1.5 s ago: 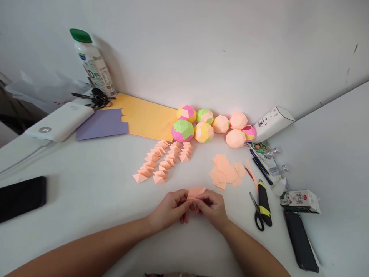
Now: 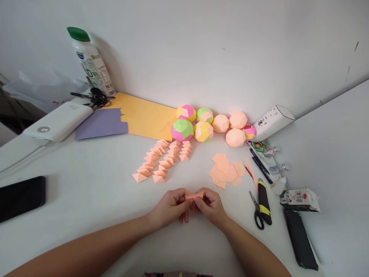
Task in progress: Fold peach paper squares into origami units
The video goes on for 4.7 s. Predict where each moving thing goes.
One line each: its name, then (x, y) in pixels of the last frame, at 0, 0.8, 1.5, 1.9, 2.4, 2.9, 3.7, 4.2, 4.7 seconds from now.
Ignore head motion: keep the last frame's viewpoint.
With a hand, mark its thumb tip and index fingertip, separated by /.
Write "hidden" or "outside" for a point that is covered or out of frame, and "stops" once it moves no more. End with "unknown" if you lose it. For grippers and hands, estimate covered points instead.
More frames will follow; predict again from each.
left hand: (194, 199)/(192, 205) (194, 201)/(190, 208) (195, 201)/(190, 209) (192, 206)/(189, 211) (192, 206)/(188, 209) (193, 208)/(188, 211) (193, 195)/(190, 196) (194, 193)/(188, 201) (194, 192)/(192, 199)
right hand: (196, 197)/(197, 204) (197, 199)/(194, 205) (198, 198)/(198, 206) (195, 204)/(195, 207) (201, 205)/(202, 207) (195, 203)/(190, 206) (198, 200)/(198, 206) (198, 197)/(197, 199) (199, 196)/(199, 204)

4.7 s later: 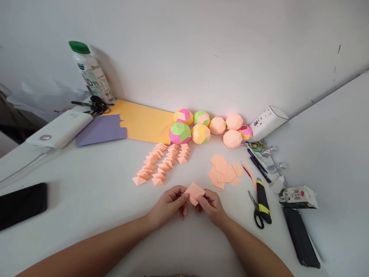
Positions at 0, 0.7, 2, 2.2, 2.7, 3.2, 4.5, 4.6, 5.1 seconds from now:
peach paper square: (195, 193) (192, 196) (190, 199) (190, 199) (192, 195) stops
left hand: (192, 192)/(190, 200) (192, 195)/(191, 199) (189, 189)/(183, 196) (190, 188)/(185, 196) (190, 191)/(193, 198) (194, 198)/(192, 202) stops
right hand: (198, 197)/(198, 204) (196, 199)/(196, 204) (196, 205)/(194, 202) (193, 208)/(193, 203) (196, 201)/(193, 204) (196, 198)/(194, 200) (198, 195)/(199, 186) (197, 195)/(196, 195) (197, 195)/(196, 202)

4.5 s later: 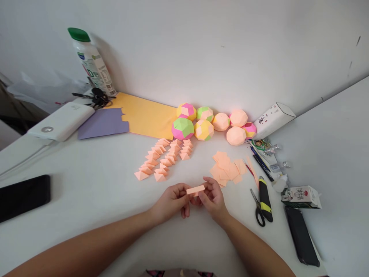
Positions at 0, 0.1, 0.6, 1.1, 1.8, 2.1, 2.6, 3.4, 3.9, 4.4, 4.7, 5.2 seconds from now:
peach paper square: (195, 190) (195, 189) (195, 190) (194, 193) (194, 194) (194, 194) (195, 199) (192, 196) (194, 197) (199, 192) stops
left hand: (196, 193)/(193, 197) (195, 192)/(193, 196) (196, 193)/(194, 197) (198, 197)/(191, 205) (198, 198)/(191, 207) (197, 199)/(191, 207) (194, 207)/(193, 210) (196, 204)/(191, 207) (197, 204)/(192, 207) (196, 200)/(187, 202) (196, 200)/(187, 203) (195, 197)/(187, 200)
right hand: (201, 192)/(202, 182) (199, 192)/(198, 191) (199, 192)/(198, 199) (198, 195)/(199, 202) (198, 195)/(200, 203) (198, 195)/(201, 204) (198, 206)/(198, 207) (202, 199)/(204, 197) (198, 202)/(200, 205) (202, 195)/(202, 200) stops

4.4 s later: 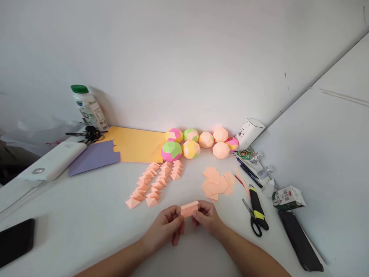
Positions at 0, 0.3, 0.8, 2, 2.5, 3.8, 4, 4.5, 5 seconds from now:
peach paper square: (190, 209) (189, 208) (190, 207) (184, 212) (187, 215) (189, 220) stops
left hand: (187, 216)/(178, 221) (187, 216)/(178, 222) (186, 213)/(179, 219) (185, 211)/(184, 212) (185, 211)/(182, 221) (188, 215)/(185, 223) (188, 215)/(187, 220) (187, 214)/(185, 220) (187, 214)/(186, 213)
right hand: (192, 211)/(194, 216) (193, 211)/(194, 216) (193, 211)/(194, 215) (189, 218)/(188, 217) (189, 217)/(191, 218) (188, 220)/(198, 221) (188, 217)/(197, 219) (189, 213)/(191, 220) (189, 213)/(190, 219)

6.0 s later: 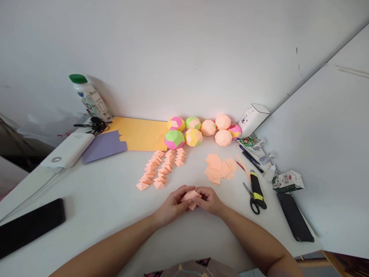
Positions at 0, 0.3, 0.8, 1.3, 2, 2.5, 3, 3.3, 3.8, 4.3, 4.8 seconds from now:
right hand: (193, 199)/(195, 202) (194, 197)/(196, 201) (195, 195)/(196, 200) (194, 195)/(196, 193) (193, 195)/(196, 196) (194, 194)/(196, 195) (194, 194)/(196, 194) (194, 194)/(197, 194) (200, 186)/(198, 193) (197, 189)/(198, 193) (193, 194)/(188, 194)

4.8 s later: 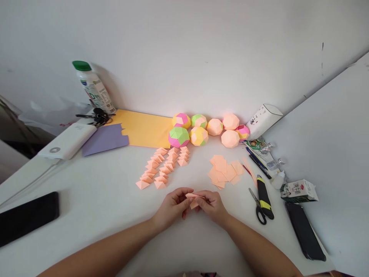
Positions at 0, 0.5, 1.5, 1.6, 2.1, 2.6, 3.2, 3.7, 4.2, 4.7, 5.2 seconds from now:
peach paper square: (194, 200) (193, 200) (194, 202) (194, 202) (193, 203) (194, 201) (192, 201) (192, 203) (193, 207) (193, 209) (193, 210)
left hand: (194, 197)/(194, 194) (194, 196)/(194, 194) (193, 194)/(190, 199) (193, 194)/(191, 198) (192, 194)/(189, 200) (187, 190)/(184, 197) (191, 193)/(187, 200) (193, 195)/(189, 201) (197, 200)/(190, 206) (194, 201)/(187, 204) (194, 205)/(185, 207)
right hand: (197, 199)/(191, 198) (198, 199)/(192, 194) (197, 199)/(192, 200) (197, 199)/(192, 200) (197, 198)/(193, 201) (197, 196)/(193, 200) (197, 198)/(193, 200) (196, 198)/(196, 202) (196, 203)/(197, 206) (201, 205)/(203, 206) (205, 198)/(217, 200)

